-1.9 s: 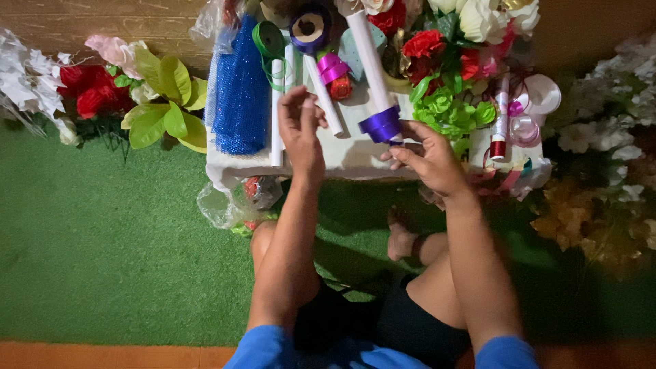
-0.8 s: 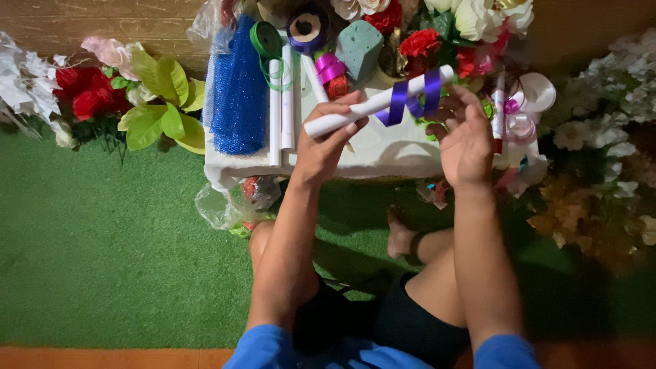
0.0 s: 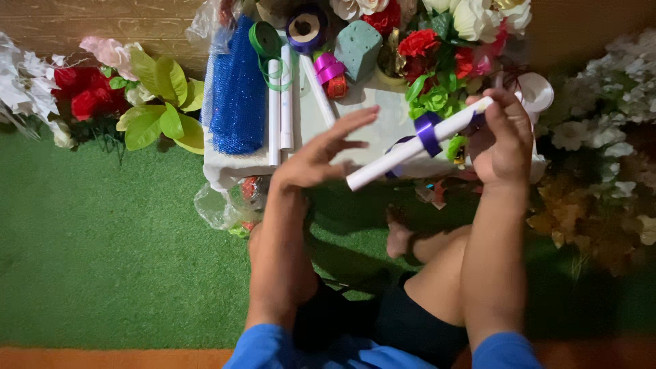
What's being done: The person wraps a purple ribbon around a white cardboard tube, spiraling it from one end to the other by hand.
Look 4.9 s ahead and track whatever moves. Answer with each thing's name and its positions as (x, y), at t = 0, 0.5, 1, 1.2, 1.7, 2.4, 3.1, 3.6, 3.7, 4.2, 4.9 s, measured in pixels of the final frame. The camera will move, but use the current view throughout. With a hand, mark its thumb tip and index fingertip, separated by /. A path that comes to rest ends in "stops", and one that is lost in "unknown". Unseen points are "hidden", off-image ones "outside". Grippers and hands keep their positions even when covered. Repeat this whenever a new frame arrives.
white cardboard tube: (420, 142) (377, 176) (372, 153) (371, 153) (370, 156) (369, 165) (382, 146) (385, 144) (385, 144) (380, 144) (384, 139)
purple ribbon: (427, 134) (384, 177) (387, 150) (388, 148) (388, 153) (388, 158) (395, 149) stops
left hand: (357, 166)/(375, 115) (391, 168)/(398, 137) (383, 146)/(383, 120) (385, 145)/(383, 121) (387, 138)/(379, 116) (398, 150)/(384, 121) (399, 147)/(396, 114) (398, 146)/(400, 117) (397, 144)/(399, 116) (399, 141)/(398, 112) (397, 139)/(396, 110)
right hand: (493, 108)/(489, 95) (396, 149)/(399, 130) (399, 138)/(404, 118) (394, 137)/(401, 127) (396, 139)/(400, 136) (396, 132)/(403, 129) (396, 124)/(407, 128) (400, 125)/(409, 129) (401, 126)/(411, 128) (405, 124)/(417, 127) (405, 126)/(417, 128)

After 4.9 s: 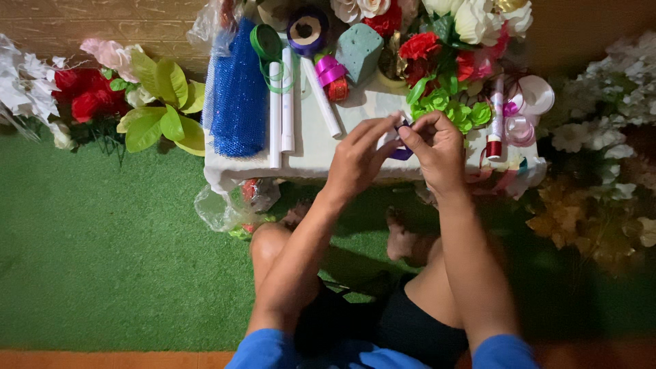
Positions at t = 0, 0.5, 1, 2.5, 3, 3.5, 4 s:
white cardboard tube: (385, 141) (384, 141) (390, 141) (387, 141) (388, 137) (377, 157) (378, 159)
right hand: (406, 128)/(417, 130) (407, 127)/(420, 129) (409, 126)/(419, 128) (402, 129)/(413, 133) (399, 129)/(410, 127) (398, 134)/(409, 115) (399, 134)/(409, 118)

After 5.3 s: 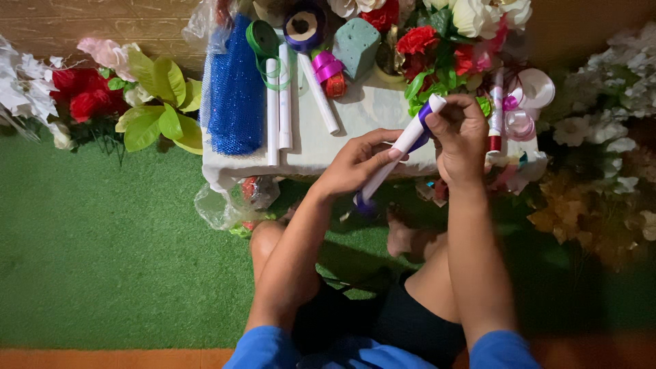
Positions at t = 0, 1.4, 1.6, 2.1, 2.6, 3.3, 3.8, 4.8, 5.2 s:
white cardboard tube: (399, 150) (398, 145) (395, 144) (397, 140) (396, 143) (407, 135) (408, 133) (415, 120) (418, 124)
purple ribbon: (414, 144) (415, 141) (411, 141) (418, 141) (414, 135) (418, 127) (418, 123) (420, 119) (421, 118)
left hand: (399, 153)/(408, 133) (404, 159)/(405, 132) (399, 156)/(405, 133) (390, 146)/(407, 132) (397, 159)/(408, 140) (405, 169)/(406, 132) (398, 151)/(406, 138) (403, 155)/(401, 132) (399, 145)/(411, 135)
right hand: (430, 115)/(447, 101) (427, 110)/(437, 98) (424, 113)/(439, 96) (425, 117)/(438, 104) (421, 127)/(437, 109) (420, 121)/(438, 93) (419, 120)/(438, 92) (422, 118)/(442, 91) (425, 119)/(444, 95)

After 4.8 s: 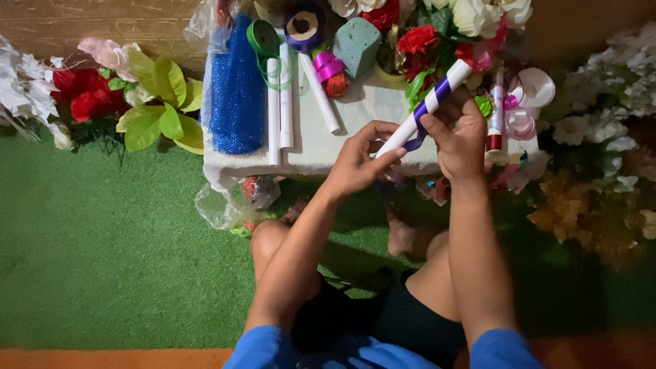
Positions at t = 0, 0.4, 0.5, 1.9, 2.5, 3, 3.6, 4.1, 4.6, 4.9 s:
white cardboard tube: (416, 119) (419, 123) (420, 122) (426, 111) (434, 104) (440, 101) (439, 100) (449, 95) stops
purple ribbon: (421, 118) (422, 117) (423, 116) (421, 117) (431, 107) (438, 104) (436, 102) (447, 98) stops
left hand: (405, 153)/(402, 130) (400, 144)/(412, 134) (400, 143)/(412, 134) (396, 145)/(408, 140) (394, 142)/(406, 132) (404, 151)/(404, 122) (391, 135)/(408, 130) (404, 145)/(405, 126) (390, 133)/(412, 147) (400, 145)/(399, 129)
right hand: (423, 116)/(443, 90) (426, 118)/(445, 94) (425, 118)/(445, 92) (419, 119)/(433, 96) (424, 114)/(442, 91) (428, 110)/(448, 89) (420, 113)/(442, 91) (433, 104)/(453, 87) stops

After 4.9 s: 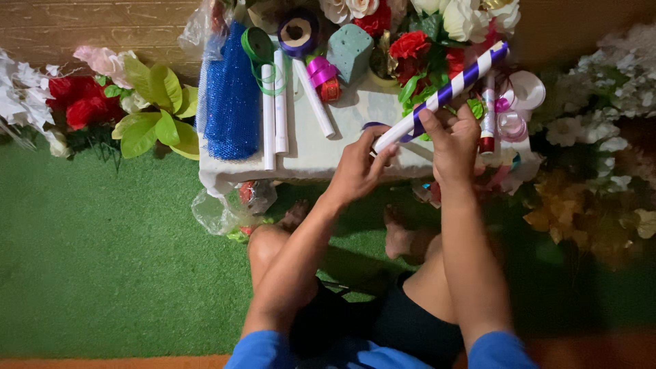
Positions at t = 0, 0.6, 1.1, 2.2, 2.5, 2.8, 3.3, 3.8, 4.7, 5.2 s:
white cardboard tube: (439, 98) (437, 103) (433, 96) (437, 88) (426, 88) (429, 89) (440, 85) (431, 82) (441, 81) (438, 80)
purple ribbon: (441, 97) (435, 104) (433, 97) (437, 89) (426, 89) (429, 90) (440, 86) (431, 82) (441, 82) (437, 81)
left hand: (394, 149)/(392, 133) (375, 128)/(397, 147) (381, 135)/(384, 135) (388, 142)/(384, 133) (378, 131)/(385, 139) (375, 128)/(385, 142) (388, 139)/(381, 131) (382, 135)/(383, 140) (390, 139)/(385, 127) (380, 132)/(385, 133)
right hand: (421, 111)/(438, 95) (404, 117)/(422, 100) (406, 118)/(426, 100) (401, 117)/(425, 93) (395, 120)/(421, 95) (394, 121)/(418, 98) (401, 118)/(430, 95) (392, 119)/(422, 97) stops

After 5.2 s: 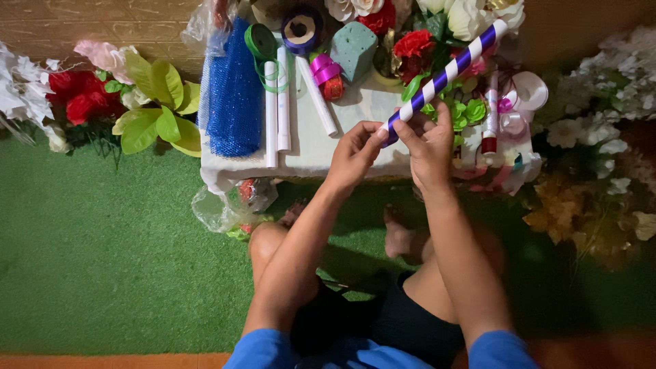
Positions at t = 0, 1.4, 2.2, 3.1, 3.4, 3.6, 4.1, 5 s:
white cardboard tube: (442, 79) (438, 89) (413, 91) (361, 91) (344, 87) (343, 87) (344, 89) (339, 97)
purple ribbon: (441, 80) (440, 88) (413, 91) (361, 93) (345, 90) (344, 90) (346, 92) (339, 98)
left hand: (383, 131)/(388, 132) (375, 130)/(370, 121) (381, 140)/(377, 122) (373, 134)/(370, 121) (362, 124)/(359, 116) (359, 124)/(357, 116) (358, 122)/(361, 115) (352, 112)/(358, 106)
right hand: (395, 121)/(425, 95) (399, 121)/(418, 101) (381, 157)/(394, 116) (376, 154)/(381, 115) (377, 155)/(380, 126) (381, 152)/(381, 137) (384, 147)/(388, 129) (384, 129)/(387, 128)

